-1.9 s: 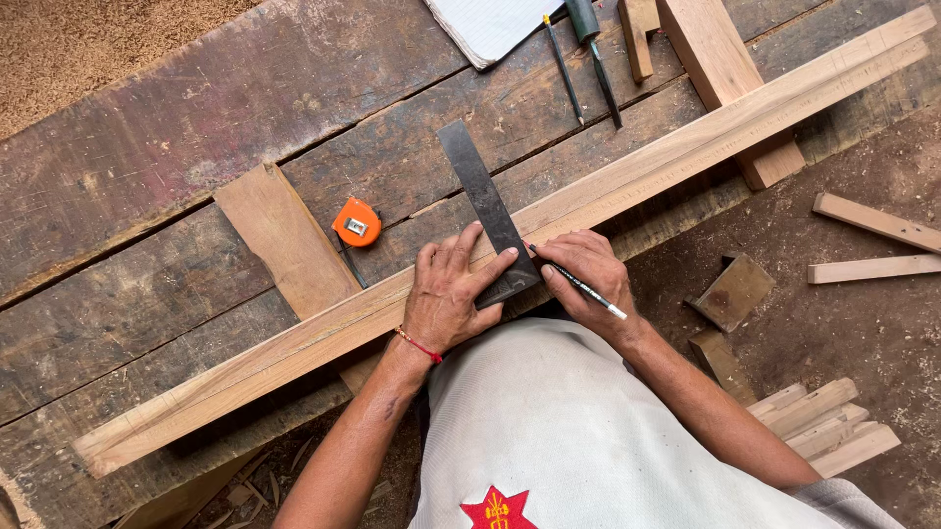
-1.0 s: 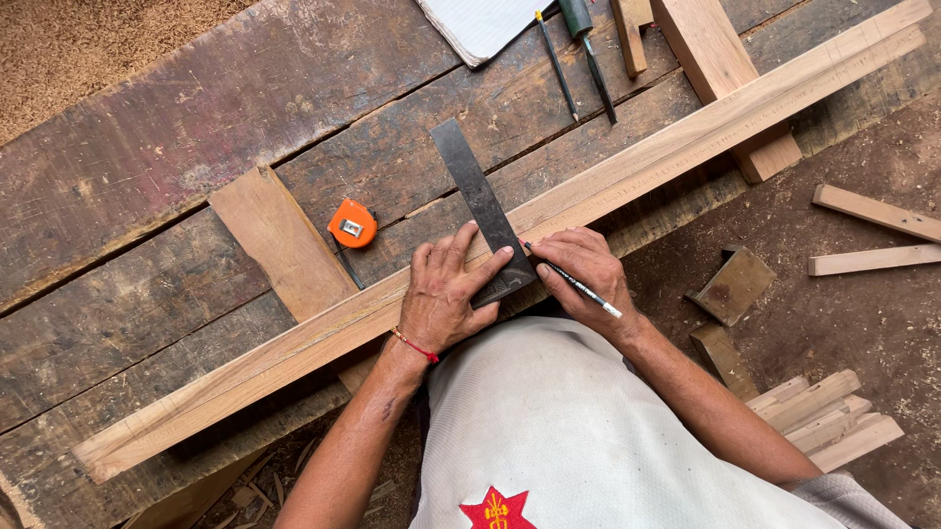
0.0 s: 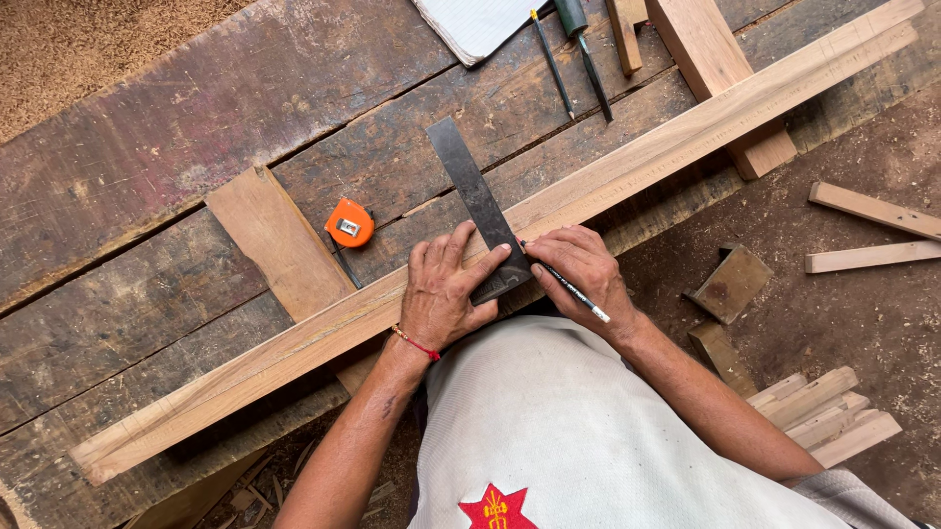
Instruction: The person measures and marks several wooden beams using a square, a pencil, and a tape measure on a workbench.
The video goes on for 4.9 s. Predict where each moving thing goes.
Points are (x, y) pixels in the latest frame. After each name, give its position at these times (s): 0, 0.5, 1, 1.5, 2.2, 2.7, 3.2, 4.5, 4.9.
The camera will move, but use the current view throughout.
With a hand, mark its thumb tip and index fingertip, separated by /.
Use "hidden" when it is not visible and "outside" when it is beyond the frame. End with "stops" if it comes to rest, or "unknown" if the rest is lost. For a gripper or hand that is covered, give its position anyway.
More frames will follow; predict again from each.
metal try square: (481, 215) (480, 215) (488, 209) (488, 209) (493, 211) (453, 264) (325, 333) (195, 387) (194, 384)
black pencil with white end: (568, 285) (582, 288) (580, 274) (579, 276) (589, 281) (570, 287) (388, 419) (128, 518) (133, 515)
left hand: (492, 303)/(507, 249) (491, 304)/(506, 251) (499, 299)/(515, 244) (504, 298)/(517, 245) (501, 299)/(516, 245) (446, 298)/(444, 262) (350, 393)/(345, 365) (126, 508)/(133, 486) (138, 512)/(128, 485)
right hand: (535, 268)/(531, 248) (548, 277)/(543, 270) (546, 260)/(542, 240) (545, 262)/(541, 242) (558, 275)/(554, 266) (516, 316)/(510, 314) (396, 406)/(400, 386) (267, 430)/(232, 412) (267, 428)/(232, 413)

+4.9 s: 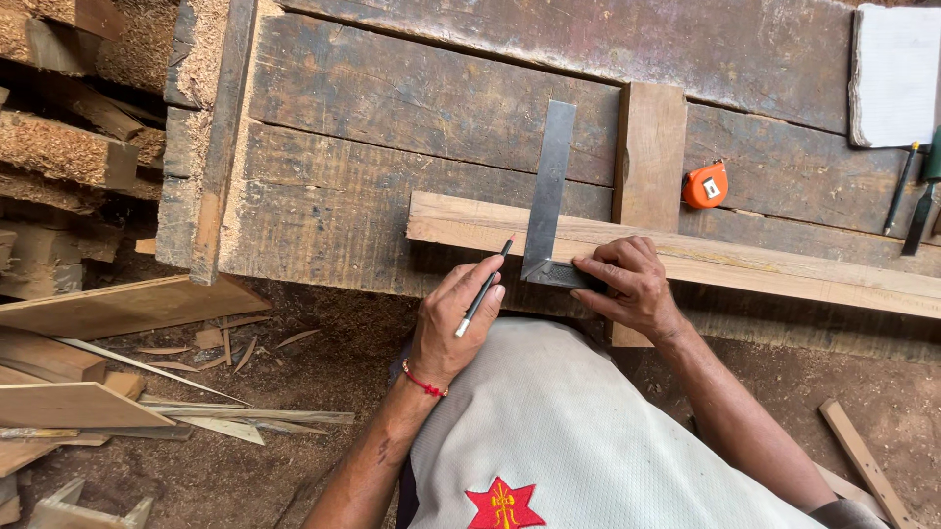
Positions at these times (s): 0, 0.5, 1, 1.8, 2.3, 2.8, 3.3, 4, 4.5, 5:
metal try square: (548, 215) (548, 214) (548, 214) (550, 214) (549, 214) (548, 214) (537, 213) (536, 213) (540, 213) (511, 207)
black pencil with white end: (484, 288) (499, 286) (504, 289) (513, 295) (515, 295) (499, 319) (491, 309) (499, 289) (485, 312) (457, 309)
left hand: (498, 289)/(498, 259) (514, 288)/(512, 256) (518, 290)/(516, 259) (524, 291)/(524, 261) (525, 293)/(525, 262) (506, 314)/(511, 296) (499, 308)/(503, 282) (507, 288)/(509, 261) (491, 309)/(497, 294) (465, 302)/(470, 276)
right hand: (577, 296)/(578, 262) (577, 298)/(576, 262) (577, 297)/(577, 261) (575, 297)/(575, 261) (575, 297)/(575, 261) (576, 298)/(576, 261) (565, 294)/(567, 261) (566, 295)/(567, 261) (567, 293)/(568, 262) (541, 288)/(542, 255)

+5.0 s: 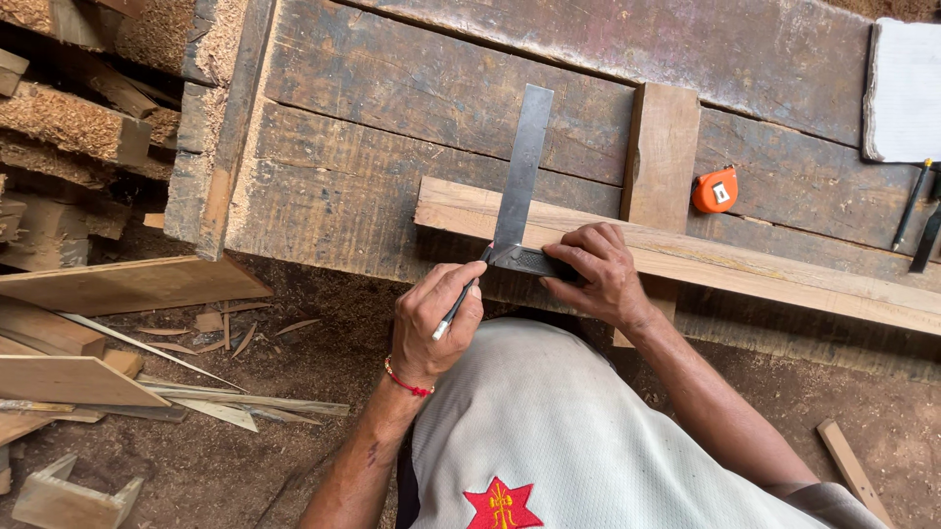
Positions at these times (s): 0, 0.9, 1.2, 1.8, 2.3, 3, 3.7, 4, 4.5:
black pencil with white end: (462, 294) (471, 271) (473, 270) (475, 272) (450, 305) (438, 299) (456, 272) (456, 268) (440, 311)
left hand: (470, 287)/(476, 262) (478, 268)/(482, 243) (482, 268)/(485, 243) (483, 267)/(487, 242) (457, 300)/(463, 280) (446, 292)/(450, 270) (463, 266)/(467, 241) (466, 263)/(469, 238) (451, 302)/(458, 299)

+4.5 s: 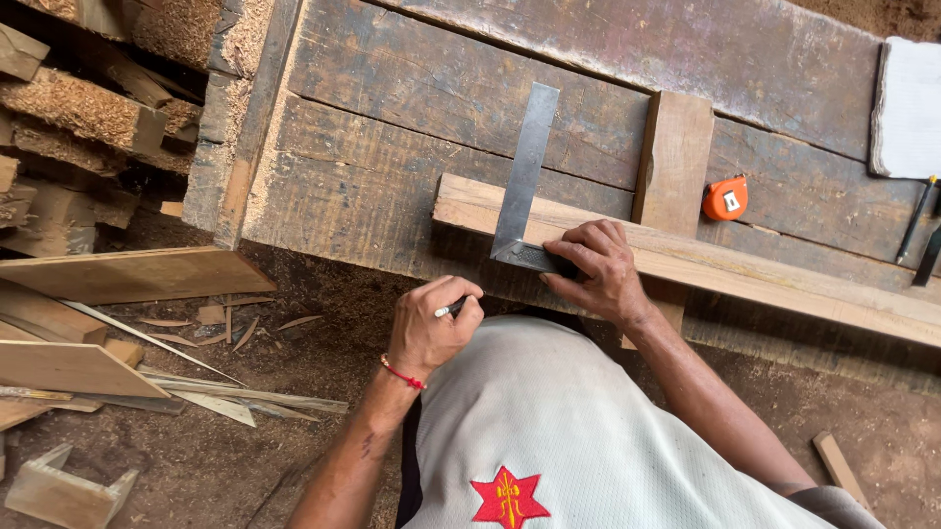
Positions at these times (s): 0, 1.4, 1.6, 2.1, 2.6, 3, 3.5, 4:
metal try square: (523, 195) (614, 381) (598, 426) (584, 436) (570, 454) (565, 443) (550, 444) (533, 445)
black pencil with white end: (456, 306) (639, 414) (620, 448) (602, 455) (575, 466) (571, 454) (562, 457) (550, 445)
long wooden beam: (803, 300) (868, 331) (856, 317) (792, 328) (797, 382) (888, 368) outside (933, 405)
left hand: (467, 297)/(473, 294) (685, 395)/(662, 405) (650, 424)/(638, 425) (618, 422)/(611, 422) (597, 437)/(586, 439) (592, 427)/(589, 429) (583, 429)/(561, 415) (538, 421)/(519, 403)
right hand: (547, 279)/(549, 247) (795, 321)/(855, 263) (788, 318)/(817, 253) (770, 322)/(770, 303) (804, 394)/(783, 345) (861, 422)/(906, 377) outside outside

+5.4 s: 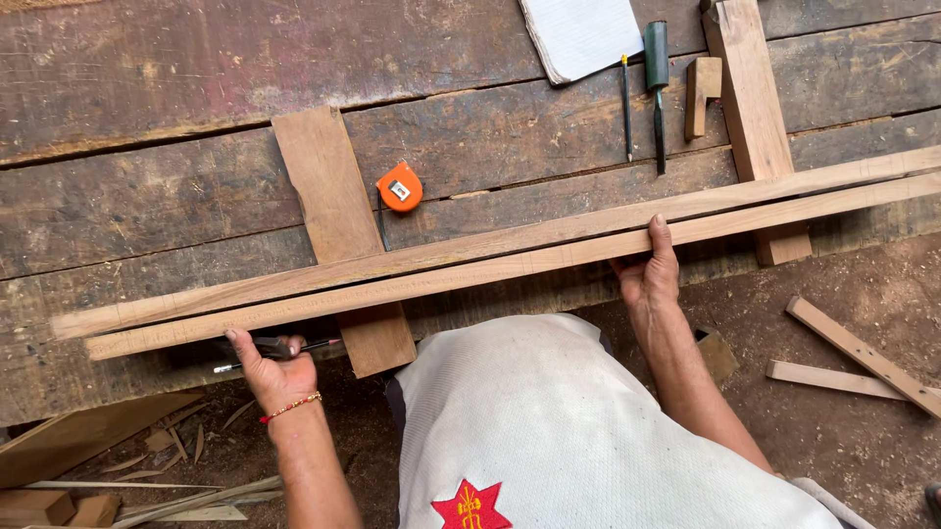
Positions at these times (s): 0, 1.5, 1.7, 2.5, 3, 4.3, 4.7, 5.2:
metal try square: (257, 348) hidden hidden outside (303, 510) (277, 410) (136, 449) (240, 346)
black pencil with white end: (276, 356) hidden hidden hidden (356, 501) (334, 415) (171, 433) (276, 318)
orange tape measure: (400, 188) (400, 188) (400, 188) (400, 188) (413, 180) (476, 314) (566, 227) (524, 226)
long wooden beam: (551, 259) (573, 242) (558, 249) (509, 227) stops
right hand: (657, 219)/(648, 218) (641, 223)/(615, 238) (639, 229)/(612, 242) (586, 264)/(569, 286) (423, 184)/(381, 166) (463, 342)/(436, 326) (556, 255)/(542, 230) (517, 251)/(508, 225)

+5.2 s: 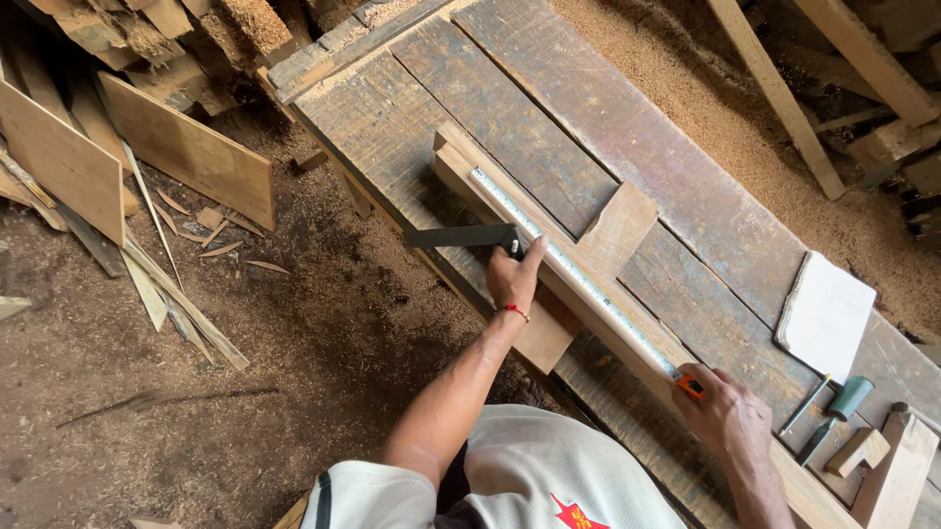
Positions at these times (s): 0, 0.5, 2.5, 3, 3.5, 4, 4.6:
metal try square: (476, 235) (474, 232) hidden hidden hidden (455, 230) (457, 231)
black pencil with white end: (515, 248) (513, 242) hidden hidden hidden (471, 236) (483, 236)
orange tape measure: (690, 386) (680, 380) outside outside outside outside outside
right hand: (677, 393)/(685, 373) (670, 388)/(677, 368) outside outside outside outside outside

